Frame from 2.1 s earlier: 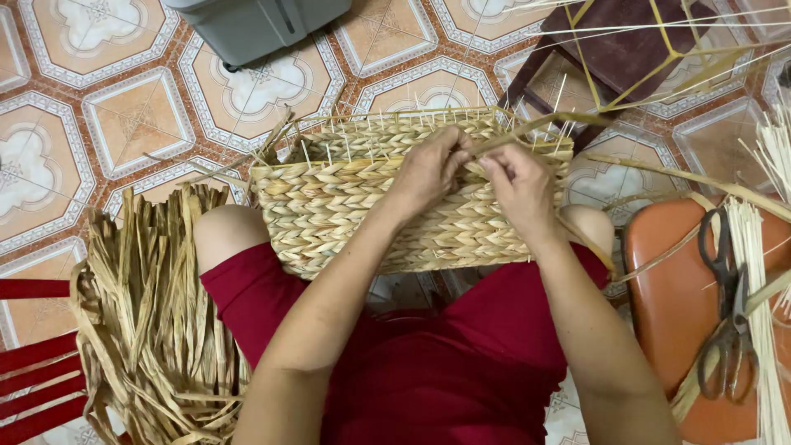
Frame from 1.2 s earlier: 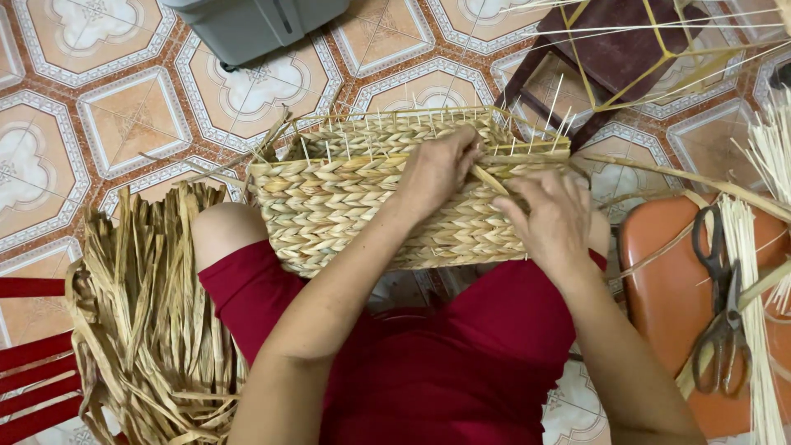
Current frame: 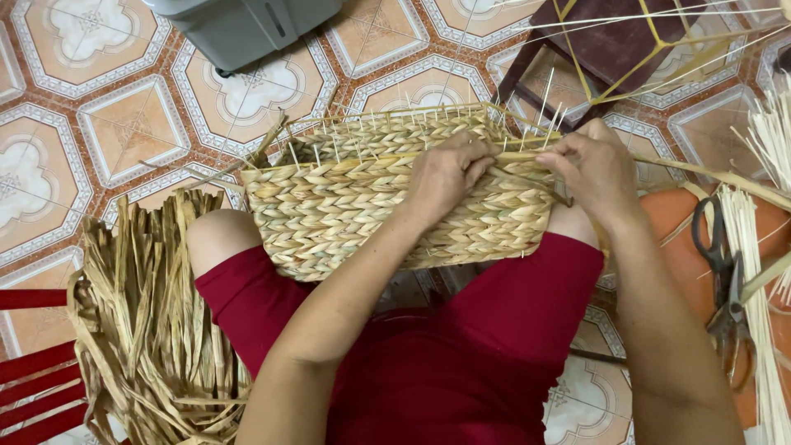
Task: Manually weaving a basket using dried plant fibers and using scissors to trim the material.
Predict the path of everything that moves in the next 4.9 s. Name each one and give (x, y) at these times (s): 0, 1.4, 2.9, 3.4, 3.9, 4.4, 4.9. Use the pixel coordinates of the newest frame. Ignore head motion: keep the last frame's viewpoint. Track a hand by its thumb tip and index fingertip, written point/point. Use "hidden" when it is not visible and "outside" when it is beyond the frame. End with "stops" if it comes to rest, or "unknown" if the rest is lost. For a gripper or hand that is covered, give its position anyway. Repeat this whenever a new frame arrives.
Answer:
woven basket: (398, 200) (397, 202) (391, 203) (395, 199) (423, 195) (451, 182) (447, 187)
dried fiber weaving strand: (525, 157) (523, 154) (516, 181) (535, 187) (537, 195) stops
left hand: (492, 161)/(494, 153) (495, 146)/(493, 154) (492, 148)/(493, 148) (482, 142)/(499, 124) (149, 253)/(140, 243) (183, 280)/(173, 285) (154, 280)/(164, 277)
right hand: (539, 164)/(553, 157) (519, 169)/(506, 160) (525, 162)/(535, 146) (547, 156)/(552, 165) (601, 154)/(603, 150) (609, 158)/(607, 149) (603, 164)/(603, 150)

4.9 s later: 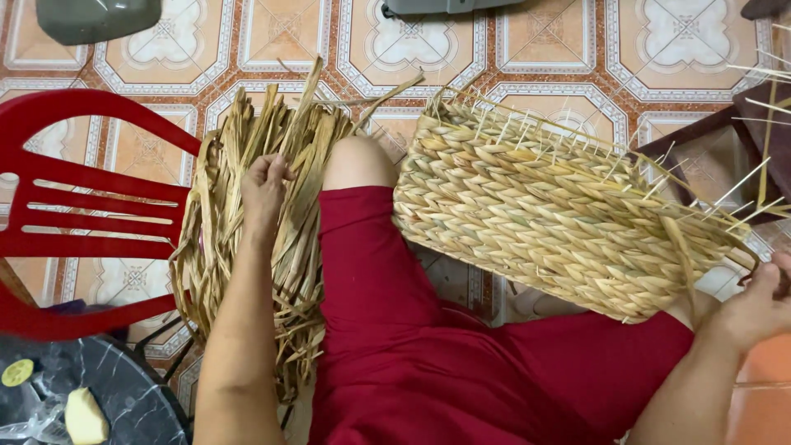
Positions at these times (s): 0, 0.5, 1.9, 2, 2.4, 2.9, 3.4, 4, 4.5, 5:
long dried fiber strand: hidden (288, 157) (442, 211) (445, 208) outside outside outside outside outside outside
dried fiber weaving strand: (682, 260) (682, 260) (682, 260) (682, 260) (682, 260) (694, 292) (696, 297) (671, 253) (661, 250) (713, 208)
left hand: (280, 159)/(287, 160) (327, 163)/(313, 165) (402, 209)/(410, 206) (374, 237)/(386, 225) (319, 162)/(323, 152) (691, 230)/(701, 217) (700, 226)/(706, 220) (687, 238)/(694, 231) (700, 211)/(707, 199) (701, 218)/(692, 213)
right hand: (764, 272)/(774, 258) (756, 271)/(762, 260) (481, 220)/(484, 184) (531, 192)/(526, 187) outside outside outside (695, 228)/(703, 218) (683, 271)/(707, 266) (742, 245)/(759, 228)

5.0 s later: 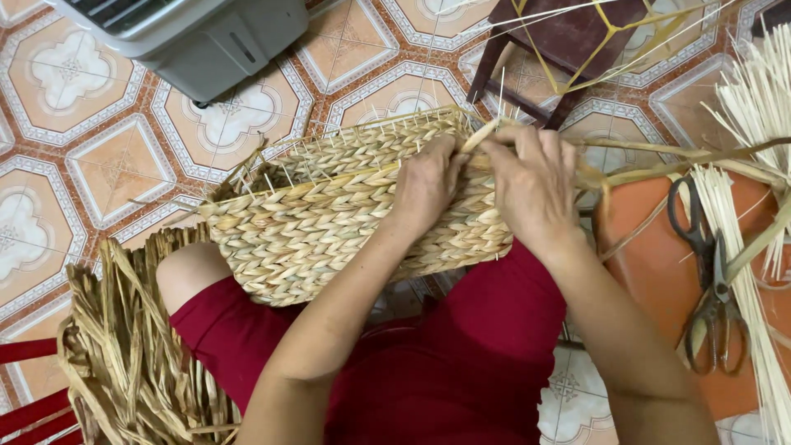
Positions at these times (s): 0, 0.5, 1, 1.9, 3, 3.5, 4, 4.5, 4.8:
long dried fiber strand: (606, 179) (600, 180) (623, 170) (615, 155) (590, 149) (550, 145) (566, 138) (555, 148) (545, 145)
dried fiber weaving strand: (484, 131) (544, 113) (554, 116) (513, 155) hidden hidden hidden hidden hidden
left hand: (462, 152)/(455, 153) (460, 150)/(461, 154) (466, 154)/(474, 146) (498, 163)/(498, 148) (504, 156)/(513, 142) (491, 153)/(489, 136) (506, 150)/(500, 142) (497, 171)/(492, 168) (492, 177)/(498, 160)
right hand: (490, 159)/(486, 141) (474, 157)/(486, 144) (516, 160)/(523, 135) (534, 160)/(528, 138) (518, 164)/(523, 139) (524, 158)/(536, 150) (616, 127)/(625, 124) (523, 134)/(527, 129) (510, 146)/(513, 141)

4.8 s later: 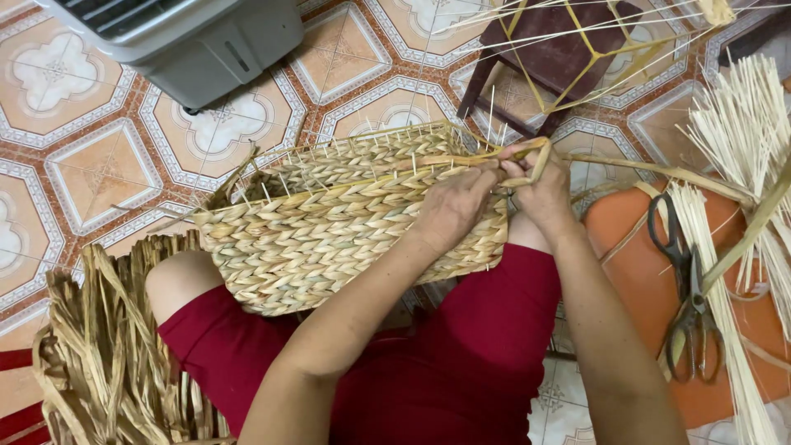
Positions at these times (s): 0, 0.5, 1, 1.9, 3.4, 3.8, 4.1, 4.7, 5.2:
woven basket: (353, 219) (354, 219) (355, 220) (351, 220) (357, 233) (358, 232) (356, 234) (356, 234) (345, 242)
long dried fiber strand: (539, 161) (544, 167) (544, 178) (525, 177) stops
left hand: (488, 190)/(494, 174) (495, 183)/(491, 176) (501, 202)/(490, 185) (355, 163)/(353, 150) (205, 220)/(191, 201) (203, 221)/(188, 202) (198, 224)/(185, 204) (199, 224)/(184, 204) (374, 230)/(373, 223)
right hand: (505, 160)/(508, 155) (514, 159)/(510, 146) (514, 165)/(505, 156) (587, 137)/(583, 128) (677, 341)/(703, 337) (686, 346)/(703, 345) (684, 347)/(702, 346) (702, 341)/(716, 335) outside

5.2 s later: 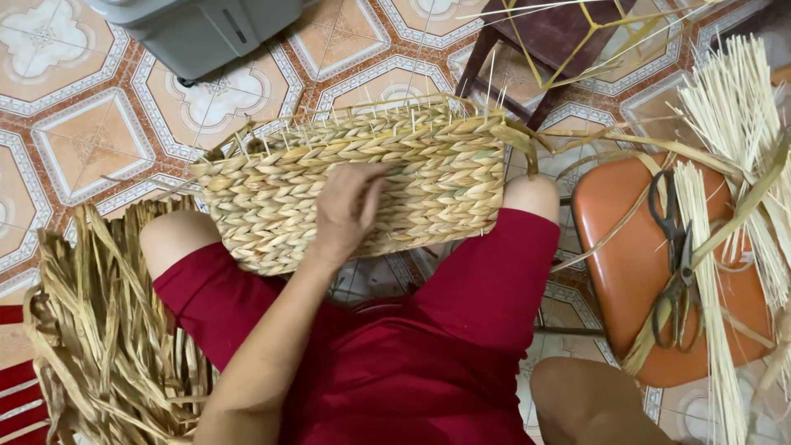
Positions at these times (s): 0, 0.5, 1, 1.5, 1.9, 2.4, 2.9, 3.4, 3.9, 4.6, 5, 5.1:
long dried fiber strand: (524, 143) (524, 143) (521, 150) (506, 143) (511, 130) (503, 132) (504, 125) (478, 168) (569, 181) (527, 100) (517, 124) (504, 133)
dried fiber weaving strand: hidden hidden hidden hidden hidden (458, 100) (360, 136) (434, 255) (453, 233) (456, 122) (369, 229) (361, 177)
left hand: (380, 178)/(380, 170) (488, 133)/(491, 122) (486, 128)/(484, 125) (478, 122)/(471, 131) (476, 127)/(464, 124) (439, 111)/(449, 113) (343, 159)/(338, 159) (411, 203)/(422, 200) (462, 117)/(453, 121) (418, 136)/(414, 132) (408, 190)/(412, 178) (435, 248)/(462, 229)
right hand: outside/(760, 369) (776, 299)/(726, 293) (542, 133)/(540, 114) (516, 144)/(512, 140) (533, 127)/(538, 125) (533, 137)/(532, 140) (538, 126)/(539, 121) (484, 179)/(495, 179) (560, 204)/(553, 197) (507, 130)/(503, 133) (502, 152)/(491, 150) (480, 159)/(473, 147)

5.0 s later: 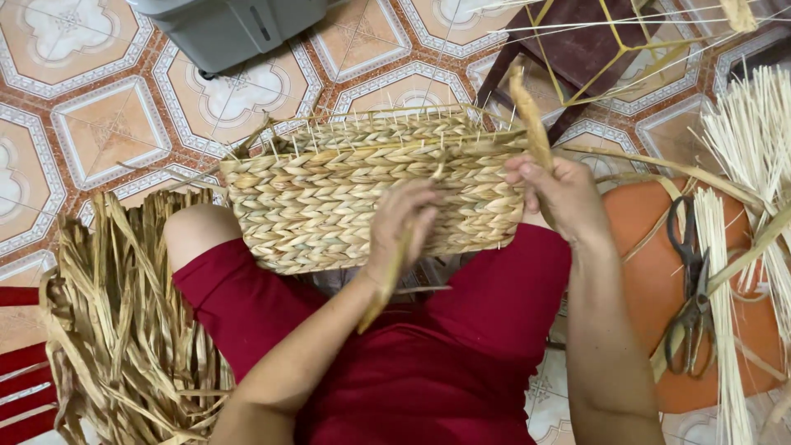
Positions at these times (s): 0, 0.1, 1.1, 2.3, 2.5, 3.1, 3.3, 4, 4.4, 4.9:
long dried fiber strand: (536, 142) (523, 150) (490, 162) (549, 142) (474, 183) (427, 234) (455, 189) (576, 149) (583, 169) (459, 194)
dried fiber weaving strand: (402, 253) (401, 204) (401, 204) (401, 204) (401, 204) (401, 204) (401, 204) (453, 157) (483, 164) (483, 164)
left hand: (425, 203)/(430, 191) (448, 261)/(478, 245) (421, 144)/(417, 140) (338, 153)/(343, 154) (371, 206)/(382, 201) (401, 163)/(393, 142) (389, 166)/(387, 156) (399, 153)/(394, 136) (397, 165)/(395, 157) (421, 183)/(419, 176)
right hand: (521, 170)/(510, 167) (498, 175)/(491, 163) (489, 175)/(489, 173) (517, 152)/(520, 127) (468, 184)/(462, 175) (402, 219)/(396, 218) (425, 192)/(434, 184) (562, 161)/(566, 156) (573, 181)/(566, 173) (429, 195)/(437, 175)

